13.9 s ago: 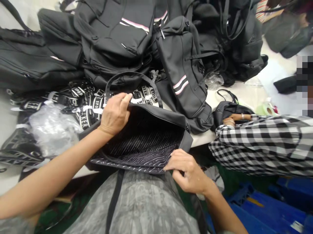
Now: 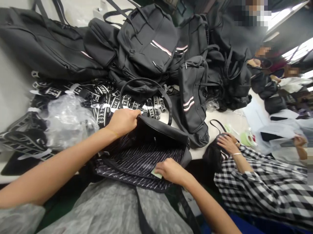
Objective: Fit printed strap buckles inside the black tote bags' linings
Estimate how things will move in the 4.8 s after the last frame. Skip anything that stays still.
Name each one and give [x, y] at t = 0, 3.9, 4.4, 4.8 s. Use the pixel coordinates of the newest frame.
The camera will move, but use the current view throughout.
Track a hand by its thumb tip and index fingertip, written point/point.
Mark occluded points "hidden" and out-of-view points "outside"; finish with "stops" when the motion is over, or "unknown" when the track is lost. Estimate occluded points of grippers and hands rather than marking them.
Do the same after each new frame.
black tote bag with striped lining: [142, 153] [145, 147] [146, 145] [146, 142]
small light green tag: [156, 174] hidden [142, 147] [156, 137]
left hand: [134, 117]/[138, 116] [143, 127]/[143, 125] [144, 123]/[144, 125] [144, 136]/[146, 125]
right hand: [154, 170]/[159, 174] [162, 128]/[163, 130] [139, 142]/[142, 145] [159, 130]/[152, 136]

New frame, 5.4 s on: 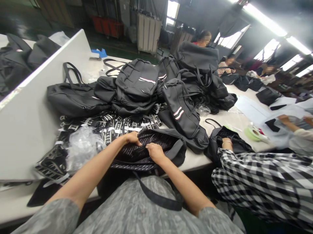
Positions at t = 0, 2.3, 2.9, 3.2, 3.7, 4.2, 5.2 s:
black tote bag with striped lining: [148, 151] [160, 144] [162, 145] [149, 160] [145, 158] [146, 157] [157, 146]
right hand: [147, 147]/[146, 149] [149, 151]/[147, 148] [147, 157]/[149, 156] unknown

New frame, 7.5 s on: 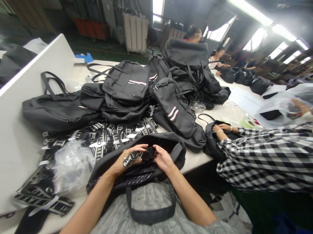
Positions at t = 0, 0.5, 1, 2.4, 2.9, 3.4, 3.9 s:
black tote bag with striped lining: [139, 162] [142, 161] [138, 162] [136, 169] [138, 166] stops
folded black-and-white printed strap: [138, 156] [139, 164] [141, 159] [146, 164] [146, 158] [146, 164] [144, 160]
left hand: [142, 161]/[145, 151] [143, 158]/[152, 146] [153, 141]/[154, 132] [147, 170]/[150, 157] [148, 159]/[154, 154] [147, 158]/[150, 157] [144, 156]/[147, 154]
right hand: [156, 147]/[154, 146] [161, 146]/[157, 146] [165, 139]/[161, 139] [158, 167]/[156, 166] [161, 165]/[160, 169] [161, 158]/[157, 160] [154, 163]/[155, 168]

